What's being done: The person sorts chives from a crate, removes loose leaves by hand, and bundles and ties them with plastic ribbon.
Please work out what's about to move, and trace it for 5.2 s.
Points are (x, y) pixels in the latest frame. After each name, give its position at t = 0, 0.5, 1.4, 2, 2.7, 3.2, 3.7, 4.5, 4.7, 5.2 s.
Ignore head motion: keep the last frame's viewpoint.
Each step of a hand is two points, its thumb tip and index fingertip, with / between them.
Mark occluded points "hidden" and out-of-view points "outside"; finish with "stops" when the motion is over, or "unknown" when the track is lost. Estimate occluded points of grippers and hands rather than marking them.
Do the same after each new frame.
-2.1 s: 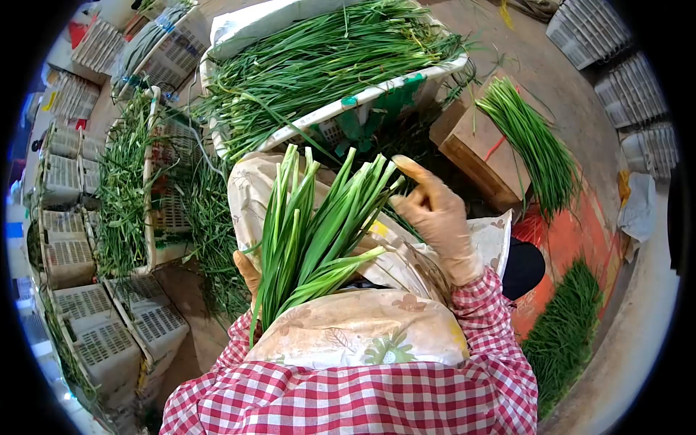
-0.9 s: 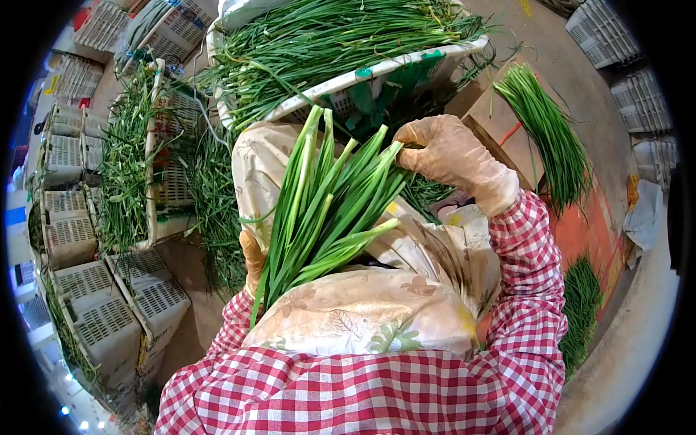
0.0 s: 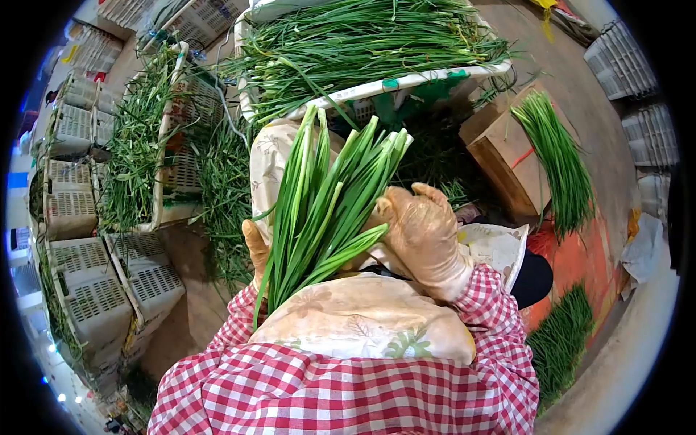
handful of chives: (321, 207) (320, 204) (392, 168) (411, 185) (377, 211) (335, 203) (351, 195) (349, 198) (346, 199) (340, 184)
left hand: (245, 222)/(300, 196) (239, 225)/(300, 198) (374, 248)/(376, 178) (357, 230)/(384, 204) (339, 261)/(356, 229) (296, 230)/(315, 231) (309, 237)/(331, 217) (297, 237)/(325, 222) (295, 231)/(323, 221) (298, 229)/(317, 216)
right hand: (384, 206)/(389, 200) (410, 200)/(402, 208) (447, 166)/(378, 159) (460, 148)/(400, 128) (429, 130)/(413, 131) (462, 163)/(454, 152) (454, 167)/(426, 152) (455, 200)/(452, 196) (511, 140)/(507, 134) (435, 204)/(434, 191)

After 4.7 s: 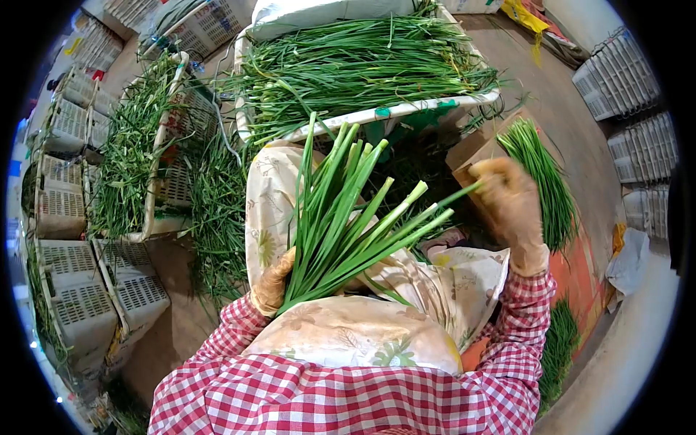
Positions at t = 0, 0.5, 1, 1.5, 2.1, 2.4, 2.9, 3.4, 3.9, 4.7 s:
handful of chives: (337, 223) (333, 209) (353, 212) (358, 225) (342, 222) (339, 217) (341, 212) (361, 181) (369, 218) (347, 240)
left hand: (288, 253)/(314, 243) (292, 250)/(310, 239) (317, 257)/(329, 241) (318, 254)/(329, 240) (297, 241)/(322, 246) (299, 246)/(315, 252) (295, 249)/(317, 246) (345, 217)/(349, 194) (348, 256)/(359, 229) (315, 252)/(341, 248)
right hand: (494, 171)/(491, 165) (421, 230)/(420, 217) (424, 210)/(415, 212) (394, 158)/(398, 160) (454, 176)/(452, 176) (390, 210)/(397, 204) (498, 148)/(502, 129) (351, 244)/(355, 208) (429, 190)/(432, 155) (404, 267)/(400, 250)

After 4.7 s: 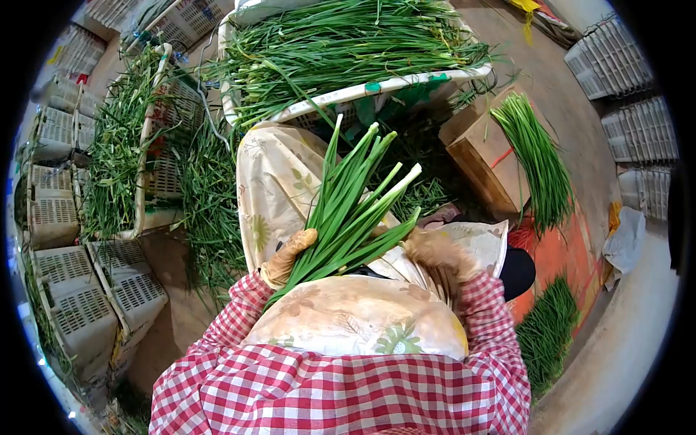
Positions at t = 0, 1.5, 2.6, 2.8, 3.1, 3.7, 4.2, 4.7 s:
handful of chives: (343, 217) (418, 168) (452, 208) (457, 234) (445, 224) (321, 96) (545, 153) (622, 85)
left hand: (309, 232)/(336, 227) (362, 119)/(417, 113) (440, 126)/(467, 145) (450, 136)/(450, 114) (425, 108)/(432, 97) unknown
right hand: (403, 244)/(397, 227) (402, 223)/(436, 163) (421, 121)/(416, 86) (435, 145)/(440, 96) (575, 160)/(551, 137) (477, 224)/(484, 217) (436, 172)/(486, 2) (585, 105)/(609, 76)

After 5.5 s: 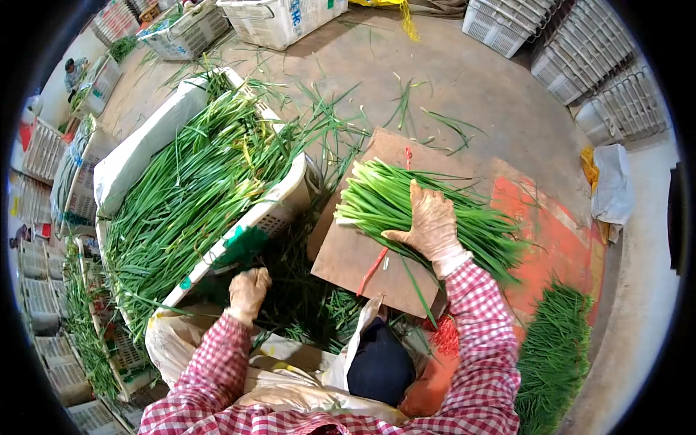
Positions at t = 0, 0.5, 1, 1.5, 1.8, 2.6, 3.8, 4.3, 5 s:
large bunch of chives: (430, 215) (438, 215) (434, 221) (431, 222) (433, 224) (433, 224) (425, 232) stops
red plastic ribbon: (373, 270) (373, 270) (373, 270) (368, 276) (375, 272) (376, 259) (393, 187) (398, 187) hidden
left hand: (267, 267)/(266, 280) (419, 187)/(423, 162) (420, 183)/(406, 183) (409, 200)/(402, 192) (422, 209)/(423, 199) (365, 276)/(379, 273) (398, 196)/(403, 205) (406, 196)/(407, 203) (405, 195)/(408, 201)
right hand: (393, 232)/(422, 182) (394, 231)/(418, 197) (438, 152)/(453, 136) (403, 156)/(407, 156) (407, 155)/(407, 160) (403, 152)/(401, 153) (394, 191)/(391, 188) (400, 190)/(397, 187) (404, 193)/(398, 192)

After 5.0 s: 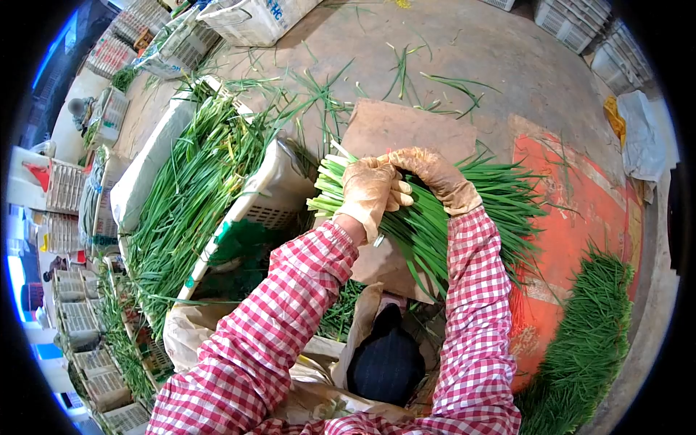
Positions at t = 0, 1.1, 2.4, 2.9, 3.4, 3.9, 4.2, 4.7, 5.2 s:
large bunch of chives: (422, 204) (411, 232) (426, 183) (422, 183) (470, 141) (483, 157) (486, 153) (447, 216) (444, 225)
red plastic ribbon: hidden (402, 234) (371, 199) (365, 224) (331, 170) (362, 193) (378, 205) (376, 212) (387, 222)
left hand: (392, 163)/(398, 170) (348, 264)/(333, 219) (374, 154)/(375, 158) (341, 182)/(367, 194) (370, 174)/(380, 161) (368, 162)/(383, 162) (369, 169)/(382, 176) (384, 167)/(402, 145) (393, 241)/(386, 168)
right hand: (392, 162)/(385, 162) (434, 214)/(424, 216) (364, 244)/(358, 243) (342, 262)/(354, 242) (388, 249)/(397, 220) (394, 254)/(398, 227) (381, 251)/(380, 226) (378, 254)/(370, 245) (408, 180)/(389, 185)

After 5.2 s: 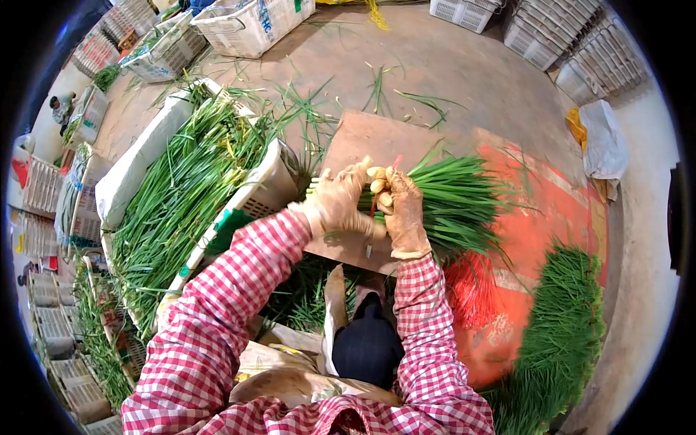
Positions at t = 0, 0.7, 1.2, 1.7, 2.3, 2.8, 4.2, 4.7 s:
large bunch of chives: (419, 204) (436, 212) (435, 221) (452, 415) (541, 430) (537, 362) stops
red plastic ribbon: (376, 199) (382, 229) (390, 251) outside outside outside hidden hidden
left hand: (378, 220)/(370, 164) (373, 245)/(366, 212) (365, 229)/(370, 193) (493, 388)/(528, 400) (441, 314)/(520, 306) (438, 350)/(492, 339) (411, 341)/(435, 313) (413, 344)/(436, 317)
right hand: (390, 171)/(375, 174) (376, 276)/(384, 259) (409, 347)/(411, 343) (427, 432)/(462, 377) outside/(543, 434) (431, 358)/(425, 356) (449, 314)/(446, 314) (452, 312)/(449, 311)

